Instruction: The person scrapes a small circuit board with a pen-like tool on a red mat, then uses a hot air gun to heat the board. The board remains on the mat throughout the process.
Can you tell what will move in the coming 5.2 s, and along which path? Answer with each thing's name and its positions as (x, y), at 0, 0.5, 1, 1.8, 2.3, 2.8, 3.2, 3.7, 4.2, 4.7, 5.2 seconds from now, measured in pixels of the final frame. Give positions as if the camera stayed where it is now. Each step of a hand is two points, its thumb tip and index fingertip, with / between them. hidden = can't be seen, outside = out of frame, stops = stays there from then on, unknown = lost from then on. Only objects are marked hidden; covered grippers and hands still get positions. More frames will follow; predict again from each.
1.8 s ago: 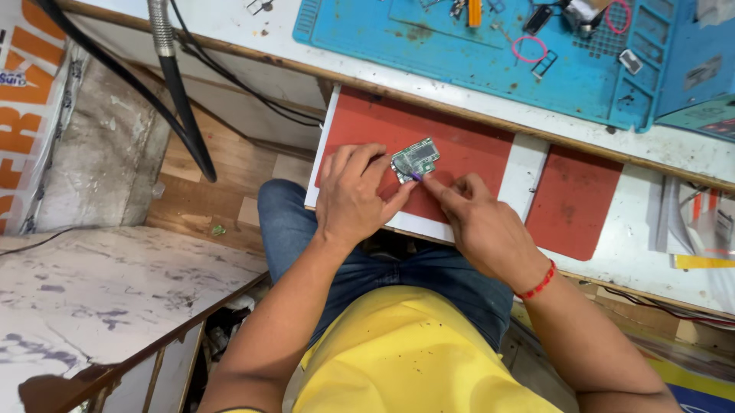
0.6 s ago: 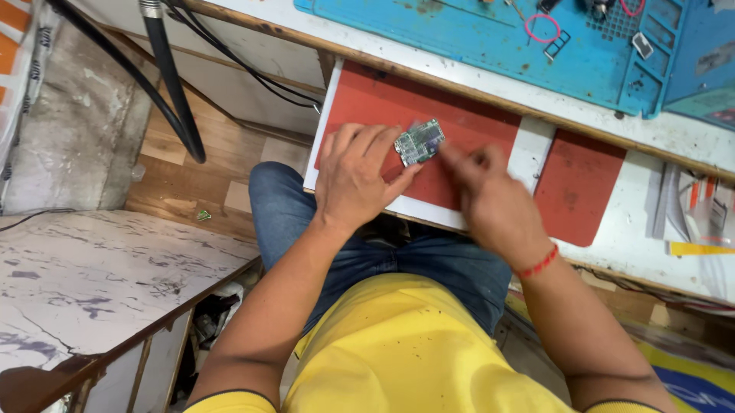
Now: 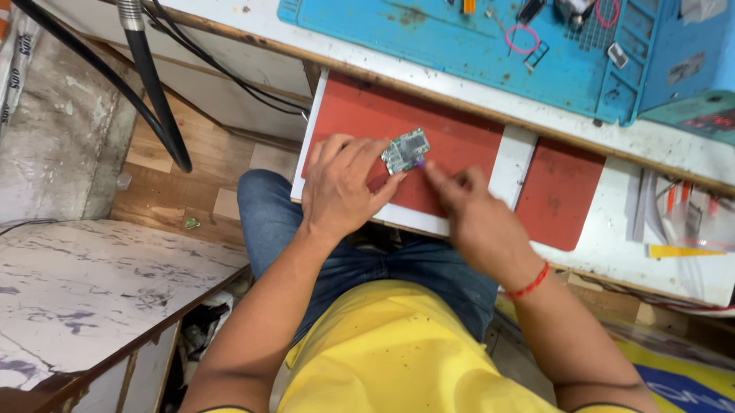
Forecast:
small purple-handled brush: (417, 162) (406, 174) (421, 166) (402, 188) (403, 184) (410, 178) (402, 186) (415, 166) (420, 155) (407, 163) (409, 173)
small green circuit board: (405, 151) (407, 158) (421, 162) (407, 175) (404, 176) (401, 176) (407, 174) (408, 171) stops
left hand: (401, 175)/(387, 140) (400, 179)/(390, 153) (415, 187)/(406, 152) (399, 197)/(391, 163) (397, 199)/(384, 170) (395, 199)/(382, 171) (403, 199)/(387, 172) (403, 194)/(385, 170) (402, 190)/(383, 170) (400, 187)/(380, 152) (399, 191)/(386, 163)
right hand: (456, 204)/(432, 160) (446, 214)/(424, 176) (454, 204)/(435, 169) (434, 218)/(414, 188) (435, 220)/(415, 186) (443, 214)/(421, 177) (438, 219)/(418, 187) (445, 205)/(427, 171) (449, 196)/(430, 164) (436, 201)/(420, 170) (441, 209)/(420, 177)

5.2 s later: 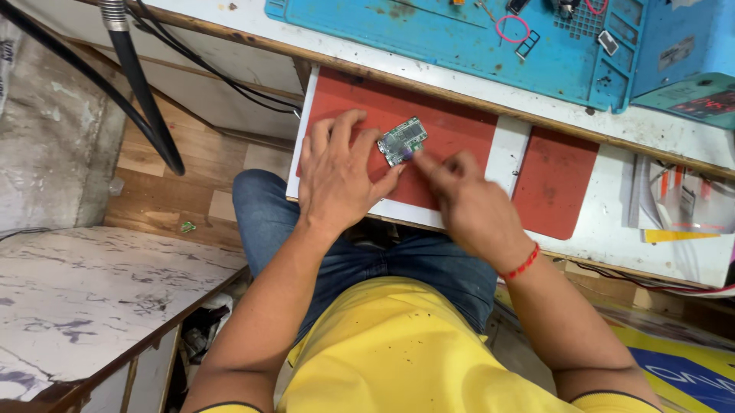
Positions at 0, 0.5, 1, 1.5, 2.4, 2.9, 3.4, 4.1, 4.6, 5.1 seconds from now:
small purple-handled brush: (405, 150) (395, 165) (407, 147) (413, 130) (409, 151) (414, 147) (421, 149) (422, 127) (415, 135) (400, 137)
right hand: (446, 193)/(420, 155) (435, 200)/(410, 166) (449, 187)/(423, 145) (449, 176)/(428, 138) (453, 192)/(427, 152) (449, 189)/(430, 152) (451, 187)/(431, 151) (455, 171)/(435, 136) (451, 184)/(429, 141) (445, 181)/(414, 143)

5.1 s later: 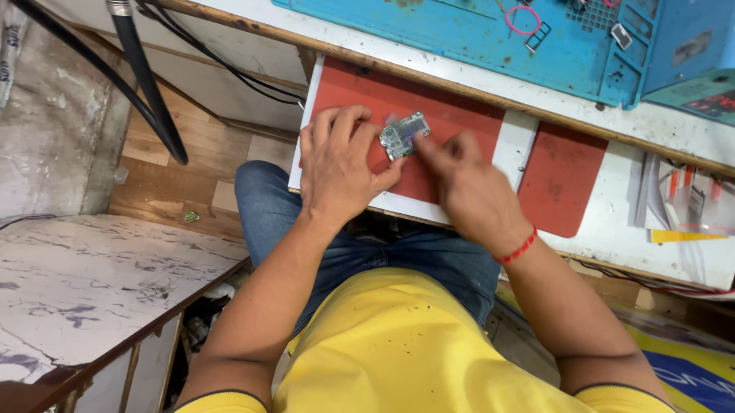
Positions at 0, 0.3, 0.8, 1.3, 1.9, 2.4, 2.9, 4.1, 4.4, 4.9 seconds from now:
small purple-handled brush: (405, 131) (408, 159) (409, 153) (418, 130) (393, 153) (404, 140) (421, 136) (401, 150) (417, 123) (420, 125)
left hand: (395, 164)/(380, 132) (397, 166)/(377, 115) (396, 165)/(378, 129) stops
right hand: (448, 174)/(419, 137) (448, 191)/(417, 155) (443, 188)/(423, 150) (449, 176)/(428, 138) (434, 189)/(408, 150) (449, 183)/(422, 142) (465, 175)/(431, 133) (443, 182)/(417, 148) (459, 172)/(435, 130) (454, 167)/(434, 131)

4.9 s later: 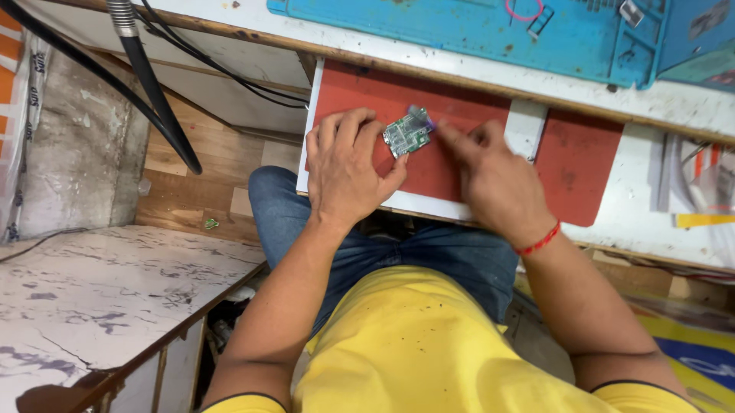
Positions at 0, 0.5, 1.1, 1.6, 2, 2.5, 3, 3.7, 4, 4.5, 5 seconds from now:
small purple-handled brush: (426, 122) (430, 121) (407, 141) (418, 142) (401, 150) (407, 151) (421, 133) (415, 148) (423, 128) (408, 142) (400, 152)
right hand: (463, 162)/(441, 127) (469, 174)/(443, 127) (458, 181)/(427, 145) (459, 181)/(432, 139) (440, 181)/(414, 150) (453, 188)/(422, 151) (456, 176)/(434, 138) (454, 182)/(428, 147) (450, 168)/(434, 134) (451, 184)/(422, 143) (438, 181)/(412, 150)

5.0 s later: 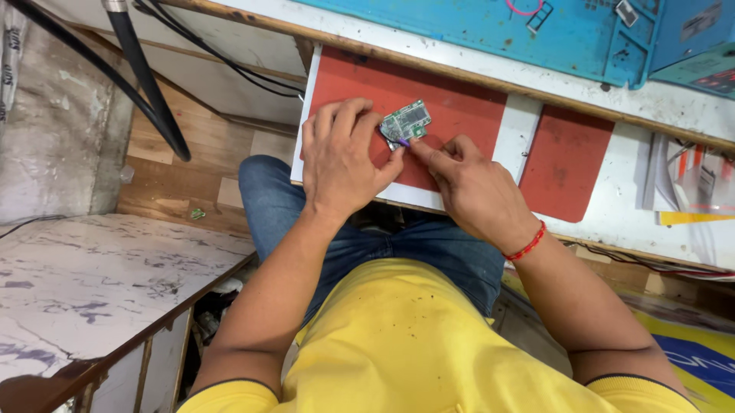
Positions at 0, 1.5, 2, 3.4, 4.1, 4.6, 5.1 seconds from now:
small purple-handled brush: (400, 140) (420, 127) (418, 126) (386, 136) (409, 145) (404, 155) (410, 141)
right hand: (437, 171)/(412, 139) (454, 164)/(433, 128) (459, 167)/(439, 131) (436, 178)/(409, 140) (448, 184)/(423, 144) (439, 184)/(416, 150) (450, 173)/(424, 139)

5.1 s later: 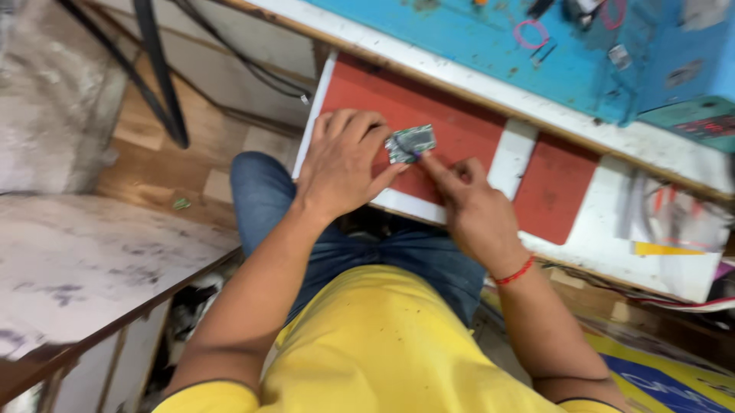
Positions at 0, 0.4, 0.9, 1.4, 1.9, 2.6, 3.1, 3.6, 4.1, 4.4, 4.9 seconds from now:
small purple-handled brush: (412, 153) (417, 152) (415, 151) (410, 150) (403, 157) (405, 153) (407, 162) (402, 159) (405, 160) (419, 145) (422, 138)

